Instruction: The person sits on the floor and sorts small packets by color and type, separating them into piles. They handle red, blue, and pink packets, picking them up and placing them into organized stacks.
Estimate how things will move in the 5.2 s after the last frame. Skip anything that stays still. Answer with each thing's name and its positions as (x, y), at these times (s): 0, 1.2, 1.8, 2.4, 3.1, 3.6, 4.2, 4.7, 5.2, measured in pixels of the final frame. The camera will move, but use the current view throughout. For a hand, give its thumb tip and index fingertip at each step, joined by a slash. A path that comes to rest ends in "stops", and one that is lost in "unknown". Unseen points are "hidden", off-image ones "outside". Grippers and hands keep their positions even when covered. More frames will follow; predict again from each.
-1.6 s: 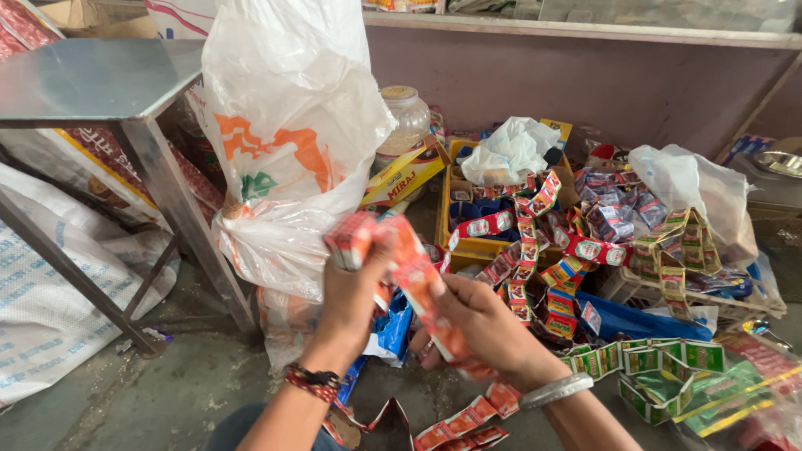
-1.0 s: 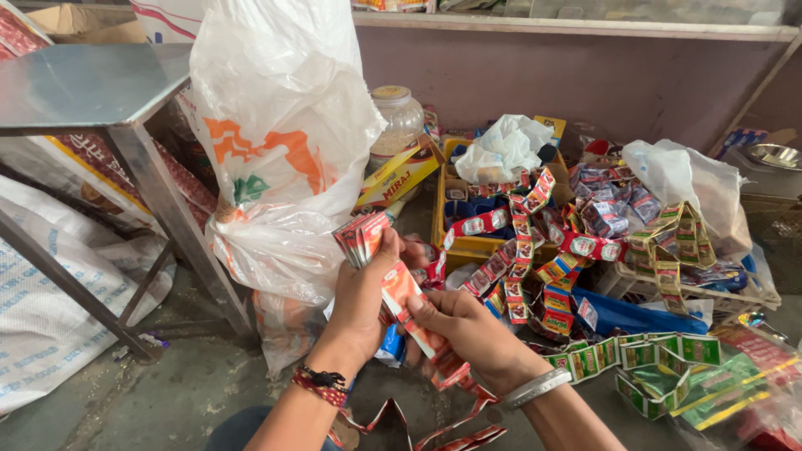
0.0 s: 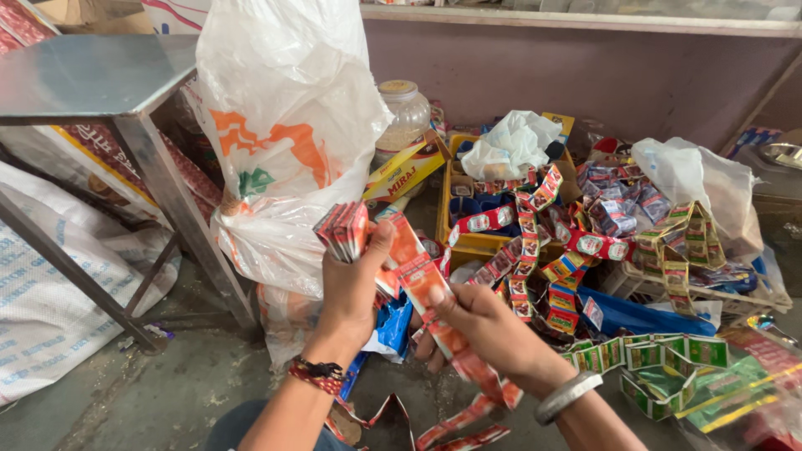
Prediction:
stack of red-orange sachets: (350, 238) (416, 275) (381, 243) (320, 232) (394, 254) (366, 254) (381, 264) (385, 262) (368, 261)
long strip of red-orange sachets: (451, 336) (464, 348) (446, 349) (457, 341) (446, 350) (442, 345) (448, 342) (440, 337) (437, 346)
left hand: (391, 223)/(388, 235) (448, 295)/(442, 274) (409, 234)/(415, 248) (339, 207)/(354, 243) (428, 251)/(421, 248) (373, 229)/(390, 254) (420, 269)/(416, 264) (422, 272)/(415, 242) (389, 252)/(400, 253)
right hand: (437, 292)/(430, 322) (453, 246)/(429, 267) (421, 295)/(414, 327) (452, 267)/(437, 295) (421, 298)/(419, 337) (428, 294)/(416, 336) (447, 277)/(430, 301) (437, 289)/(425, 319) (427, 298)/(416, 336)

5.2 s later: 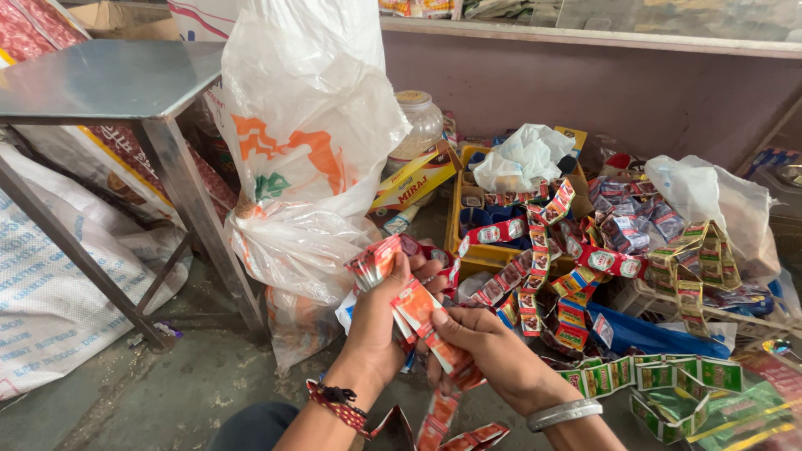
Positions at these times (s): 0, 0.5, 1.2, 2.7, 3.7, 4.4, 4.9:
stack of red-orange sachets: (381, 269) (357, 261) (410, 284) (404, 278) (419, 290) (384, 274) (406, 285)
long strip of red-orange sachets: (449, 358) (436, 357) (455, 357) (463, 369) (462, 367) (454, 369) (466, 358)
left hand: (402, 261)/(413, 263) (381, 246)/(382, 252) (438, 280)/(438, 280) (446, 283)/(439, 281) (455, 308)/(451, 294) (410, 265)/(416, 269) (440, 313)/(430, 285)
right hand: (439, 309)/(427, 346) (429, 309)/(419, 342) (450, 307)/(429, 323) (438, 307)/(436, 335) (468, 280)/(448, 304) (439, 316)/(431, 348) (472, 287)/(452, 307)

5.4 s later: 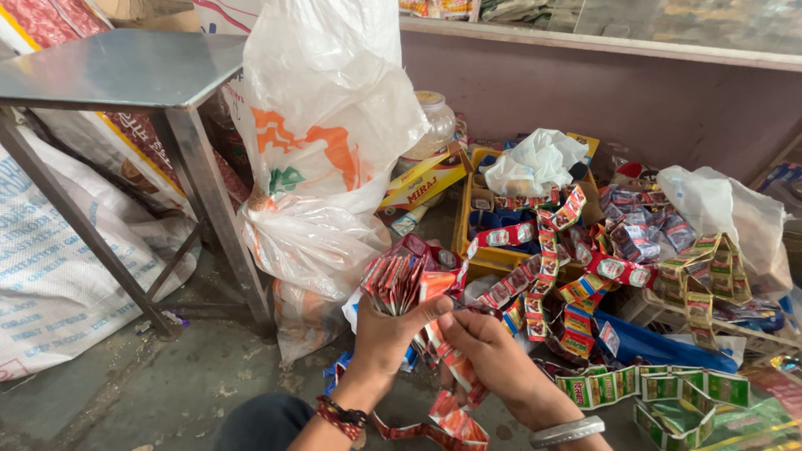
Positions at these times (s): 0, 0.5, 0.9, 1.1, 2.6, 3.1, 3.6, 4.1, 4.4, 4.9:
stack of red-orange sachets: (401, 286) (403, 276) (422, 288) (393, 280) (357, 268) (393, 277) (416, 290) (380, 280) (383, 269) (387, 263)
long strip of red-orange sachets: (459, 373) (458, 371) (472, 371) (471, 354) (464, 356) (460, 355) (463, 376) (452, 364) (454, 357) (458, 356)
left hand: (448, 300)/(430, 276) (431, 279)/(415, 264) (461, 314)/(440, 284) (430, 290)/(414, 265) (372, 245)/(381, 264) (428, 280)/(422, 272) (450, 294)/(441, 284) (400, 261)/(404, 268) (410, 254)/(410, 260) (415, 254)/(413, 254)
right hand: (444, 319)/(439, 347) (447, 316)/(432, 336) (453, 308)/(440, 332) (470, 292)/(449, 317) (461, 305)/(445, 333) (471, 313)/(452, 340) (443, 318)/(422, 329) (442, 321)/(435, 353) (446, 314)/(433, 340) (458, 307)/(449, 337)

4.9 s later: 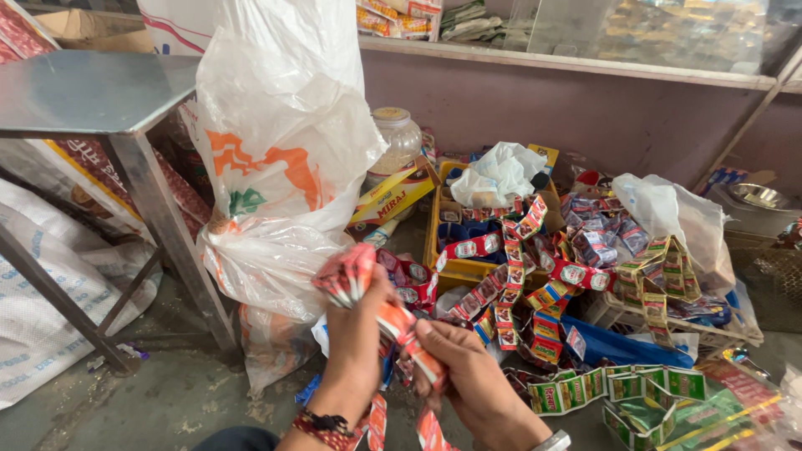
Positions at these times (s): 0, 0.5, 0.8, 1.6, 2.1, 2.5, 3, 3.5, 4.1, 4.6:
stack of red-orange sachets: (352, 283) (408, 314) (381, 291) (368, 289) (403, 322) (447, 398) (380, 292) (359, 282) (376, 287) (317, 274)
long strip of red-orange sachets: (427, 373) (439, 367) (434, 363) (434, 371) (467, 382) (492, 361) (480, 323) (427, 346) (427, 377) (454, 371)
left hand: (380, 272)/(378, 273) (438, 325)/(430, 316) (421, 307)/(410, 286) (389, 278)/(401, 297) (435, 338)/(429, 325) (479, 396)/(477, 382) (425, 307)/(412, 292) (416, 286)/(400, 271) (403, 280)/(406, 281) (349, 260)/(352, 273)
right hand: (425, 324)/(418, 355) (443, 312)/(426, 314) (434, 329)/(416, 351) (431, 333)/(416, 370) (446, 304)/(436, 310) (466, 321)/(468, 328) (498, 267)/(477, 283) (433, 312)/(425, 331) (422, 342)/(408, 381) (457, 320)/(433, 342)

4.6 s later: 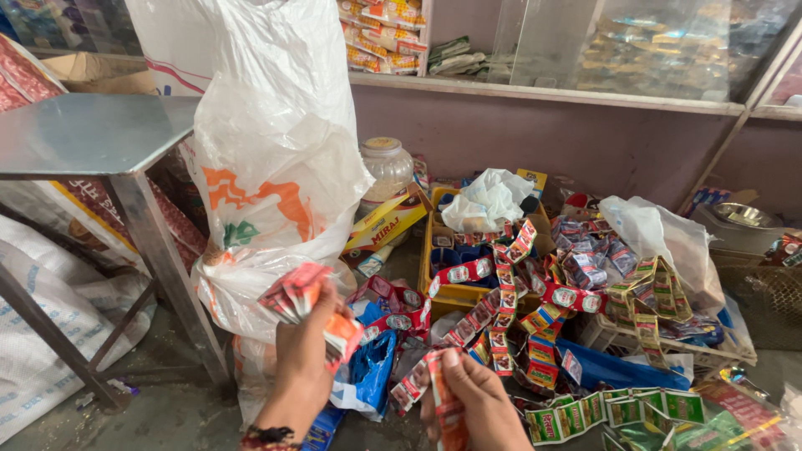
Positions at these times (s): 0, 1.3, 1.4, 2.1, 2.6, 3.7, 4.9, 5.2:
stack of red-orange sachets: (308, 306) (392, 350) (379, 343) (364, 328) (401, 342) (393, 360) (372, 344) (361, 334)
long strip of red-orange sachets: (446, 403) (434, 417) (428, 415) (449, 400) (445, 380) (430, 404) (429, 429) (423, 419)
left hand: (340, 291)/(344, 304) (415, 361)/(415, 346) (408, 350)/(406, 338) (388, 333)/(383, 330) (439, 361)/(434, 341) (421, 380)/(424, 347) (404, 341)/(399, 332) (390, 328)/(389, 325)
right hand: (449, 350)/(425, 373) (420, 376)/(402, 386) (421, 382)/(401, 400) (456, 344)/(440, 367) (462, 314)/(443, 320) (431, 334)/(426, 342) (418, 390)/(414, 430) (416, 381)/(407, 404)

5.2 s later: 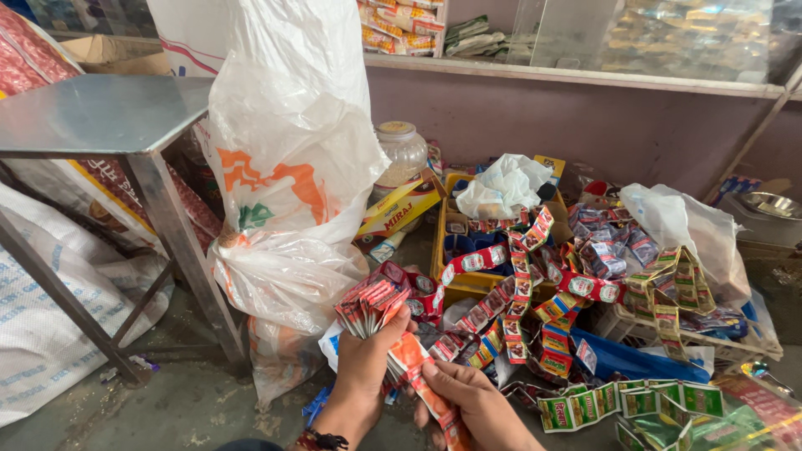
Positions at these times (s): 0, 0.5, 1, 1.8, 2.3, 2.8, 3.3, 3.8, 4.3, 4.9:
stack of red-orange sachets: (375, 316) (369, 308) (371, 315) (407, 338) (383, 319) (367, 315) (402, 347) (411, 360) (374, 325) (378, 330)
left hand: (404, 311)/(403, 308) (399, 299)/(397, 295) (393, 301)/(391, 302) (436, 354)/(435, 329) (406, 329)/(408, 317) (387, 310)/(388, 306) (439, 375)/(431, 345) (432, 385)/(433, 356) (397, 334)/(403, 328) (404, 334)/(406, 323)
right hand: (429, 363)/(420, 386) (428, 348)/(411, 371) (417, 408)/(413, 423) (455, 318)/(421, 300) (423, 381)/(412, 402) (437, 357)/(425, 385) (460, 329)/(442, 332) (449, 335)/(436, 314) (422, 378)/(419, 407) (423, 369)/(409, 409)

